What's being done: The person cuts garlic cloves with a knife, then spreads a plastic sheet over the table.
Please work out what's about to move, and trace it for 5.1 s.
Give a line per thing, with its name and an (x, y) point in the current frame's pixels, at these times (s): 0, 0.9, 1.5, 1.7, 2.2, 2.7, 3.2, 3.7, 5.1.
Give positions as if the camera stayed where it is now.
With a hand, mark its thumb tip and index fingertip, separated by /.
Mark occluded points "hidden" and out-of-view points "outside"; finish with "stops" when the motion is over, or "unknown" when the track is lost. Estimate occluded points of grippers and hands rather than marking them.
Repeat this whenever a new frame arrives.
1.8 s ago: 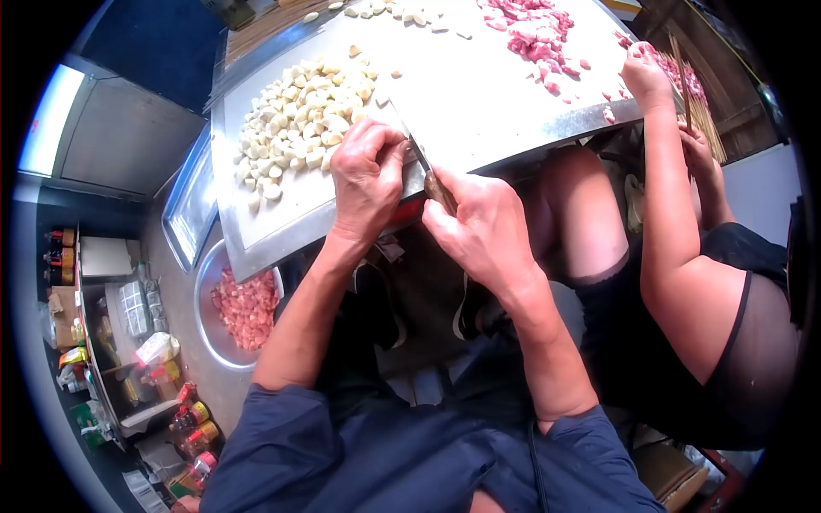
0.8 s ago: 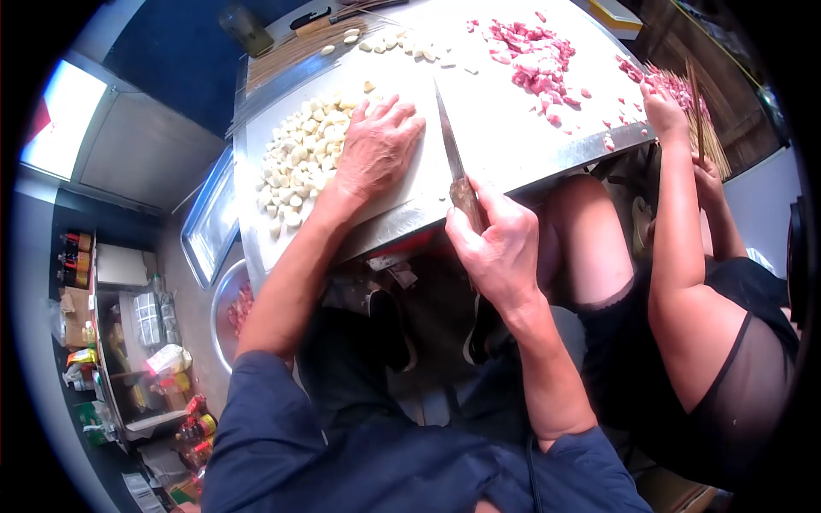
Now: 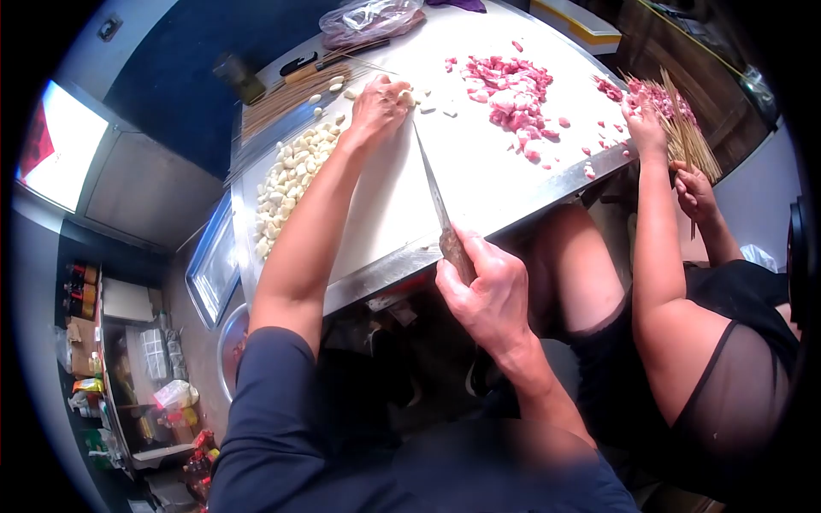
wooden-handled knife: (445, 226) (428, 239) (413, 249) (414, 249) (409, 242) (431, 220) (436, 223) (447, 221) (408, 263)
peeled garlic clove: (405, 97) (403, 225) (401, 227) (402, 226) (401, 230) hidden hidden hidden hidden
peeled garlic clove: hidden (391, 118) (391, 118) (391, 118) (391, 118) (391, 118) (391, 118) (404, 174) (390, 244)
left hand: (405, 99)/(408, 89) (397, 222)/(396, 215) (395, 226)/(392, 225) (396, 227)/(392, 226) (398, 228)/(396, 227) (395, 220)/(398, 200) (375, 121)/(378, 106) (407, 173)/(402, 163) (386, 240)/(385, 239)
right hand: (450, 258)/(455, 225) (434, 271)/(437, 249) (421, 282)/(425, 266) (422, 282)/(427, 268) (410, 260)/(420, 251) (428, 252)/(431, 232) (436, 257)/(443, 225) (448, 255)/(456, 224) (416, 290)/(422, 273)

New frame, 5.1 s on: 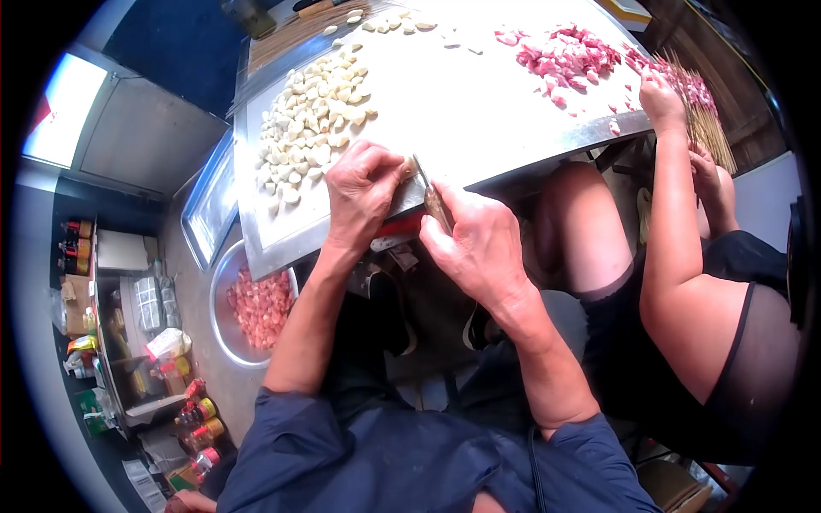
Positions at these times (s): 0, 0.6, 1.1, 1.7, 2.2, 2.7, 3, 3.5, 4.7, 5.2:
wooden-handled knife: (427, 187) (424, 187) (416, 180) (443, 154) (462, 147) (477, 151) (445, 167) (429, 177) (448, 141) (476, 139)
peeled garlic clove: hidden hidden hidden hidden (441, 41) (427, 126) (418, 152) (410, 150) hidden hidden
right hand: (434, 217)/(440, 200) (432, 218)/(433, 200) (422, 207)/(428, 201) (444, 188)/(447, 165) (461, 184)/(471, 147) (476, 186)/(485, 156) (452, 204)/(455, 179) (438, 213)/(444, 201) (445, 179)/(448, 156) (473, 176)/(480, 148)

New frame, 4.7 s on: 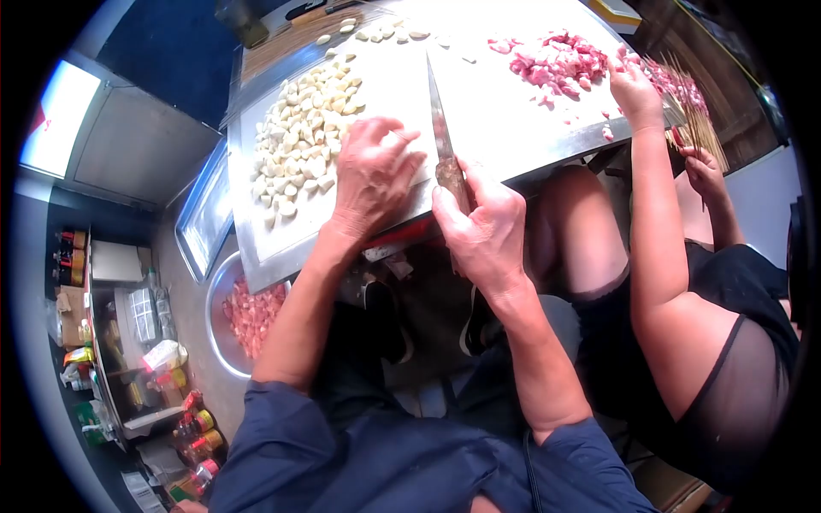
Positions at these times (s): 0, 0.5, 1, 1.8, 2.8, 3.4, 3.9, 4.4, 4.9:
wooden-handled knife: (445, 153) (473, 150) (487, 153) (419, 197) (410, 182) (421, 180) (437, 167) (454, 158) (465, 159)
peeled garlic clove: hidden (446, 48) (432, 122) (401, 176) (401, 175) hidden hidden hidden hidden
left hand: (409, 151)/(409, 141) (442, 53)/(456, 42) (435, 125)/(432, 116) (394, 173)/(393, 171) (393, 175)/(392, 175) (392, 160)/(395, 136) (412, 168)/(409, 157) (376, 61)/(382, 51) (420, 49)/(417, 41)
right hand: (442, 191)/(445, 168) (470, 188)/(477, 159) (482, 189)/(492, 155) (425, 231)/(430, 210) (416, 212)/(426, 209) (429, 213)/(429, 205) (438, 197)/(426, 169) (458, 198)/(455, 174) (466, 198)/(471, 160)

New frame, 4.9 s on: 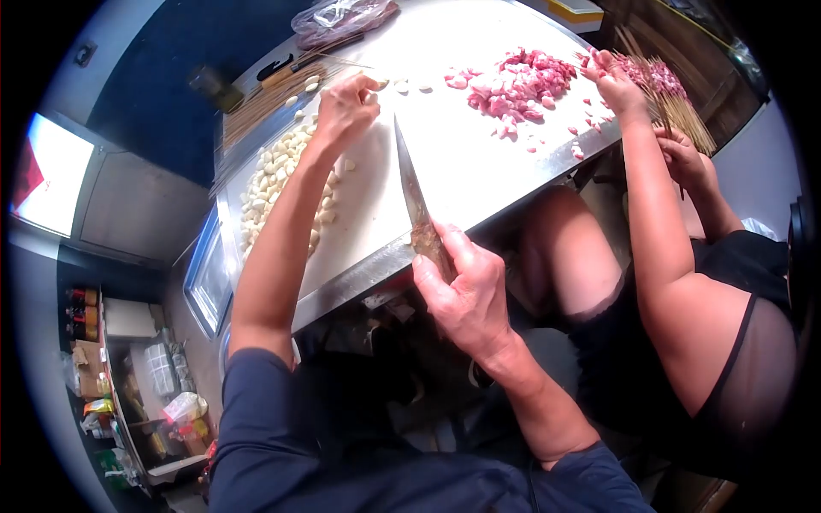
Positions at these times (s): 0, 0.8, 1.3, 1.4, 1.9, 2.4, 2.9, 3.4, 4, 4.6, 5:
wooden-handled knife: (419, 219) (403, 242) (402, 245) (400, 244) (395, 233) (413, 219) (415, 220) (420, 221) stops
peeled garlic clove: (381, 83) (388, 223) (389, 223) (388, 222) (373, 227) hidden hidden hidden hidden hidden hidden
peeled garlic clove: hidden hidden hidden hidden hidden hidden (323, 89) (342, 120) (378, 179) (388, 173) (403, 189)
left hand: (378, 102)/(374, 94) (384, 222)/(381, 218) (381, 220)/(380, 219) (381, 222)/(381, 219) (358, 222)/(361, 219) (363, 210)/(365, 202) (327, 89)/(321, 79) (372, 132)/(374, 124) (377, 200)/(371, 185) (394, 173)/(387, 169) (394, 186)/(392, 181)
right hand: (424, 258)/(427, 218) (413, 276)/(418, 259) (414, 276)/(416, 263) (411, 274)/(417, 265) (401, 264)/(408, 256) (416, 254)/(417, 236) (424, 258)/(425, 219) (430, 259)/(431, 218) (433, 254)/(433, 222) (436, 254)/(437, 232) (434, 253)/(435, 231)

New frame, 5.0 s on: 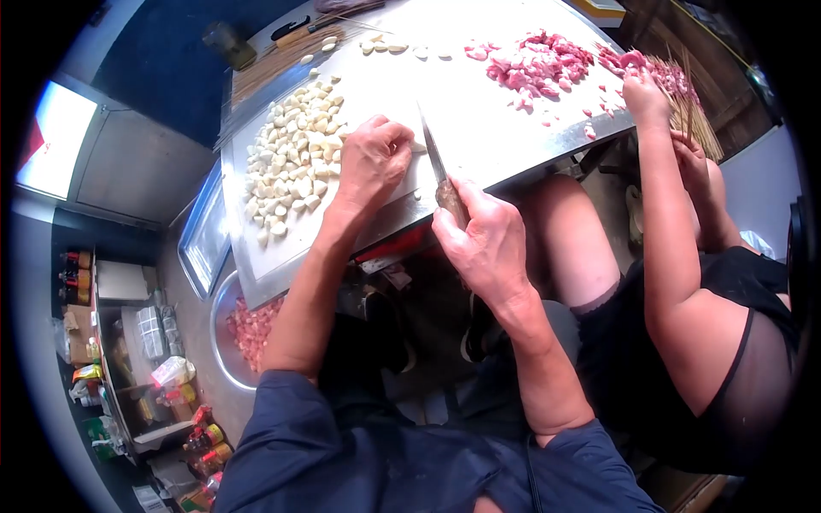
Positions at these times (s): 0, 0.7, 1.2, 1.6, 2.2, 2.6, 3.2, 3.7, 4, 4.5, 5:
wooden-handled knife: (441, 176) (429, 180) (423, 169) (425, 160) (449, 154) (423, 176) (415, 188) (402, 173) (425, 154) (451, 152) (446, 158)
left hand: (409, 144)/(406, 139) (405, 148)/(404, 149) (405, 149)/(405, 150) (405, 147)/(402, 148) (382, 139)/(392, 135) (388, 165)/(387, 163) (385, 164)/(385, 164) (386, 165)/(384, 167) (374, 161)/(374, 152) (370, 132)/(369, 130) (372, 41)/(380, 23)
right hand: (447, 208)/(449, 187) (434, 211)/(439, 199) (426, 189)/(436, 188) (427, 185)/(438, 188) (451, 187)/(457, 183) (432, 207)/(437, 195) (429, 218)/(430, 200) (405, 197)/(416, 192) (424, 192)/(430, 173) (449, 188)/(453, 159) (451, 192)/(456, 153)

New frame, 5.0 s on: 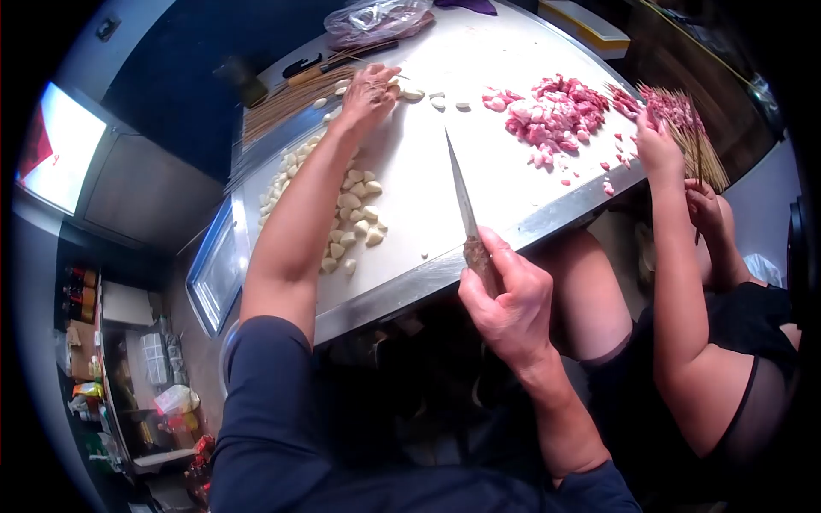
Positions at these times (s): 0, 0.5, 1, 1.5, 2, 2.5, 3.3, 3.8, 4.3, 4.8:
wooden-handled knife: (471, 232) (481, 233) (479, 238) (449, 268) (438, 279) (434, 282) (418, 263) (462, 240) (474, 246) (449, 264)
peeled garlic clove: (391, 87) (398, 138) (410, 225) (410, 261) (413, 240) (409, 240) (403, 240) hidden hidden hidden
peeled garlic clove: hidden hidden (415, 183) (415, 183) (415, 183) (415, 183) (415, 183) (415, 183) (432, 207) (429, 218)
left hand: (387, 87)/(395, 67) (418, 147)/(421, 148) (411, 224)/(414, 215) (400, 258)/(403, 249) (408, 241)/(405, 234) (405, 237)/(402, 234) (397, 239)/(399, 236) (378, 202)/(380, 197) (423, 202)/(426, 199) (423, 217)/(421, 215)
right hand: (475, 268)/(481, 227) (484, 272)/(489, 233) (484, 273)/(486, 241) (457, 300)/(458, 273) (449, 309)/(450, 290) (445, 312)/(448, 298) (426, 287)/(434, 280) (462, 276)/(465, 254) (471, 277)/(477, 250) (453, 294)/(459, 285)

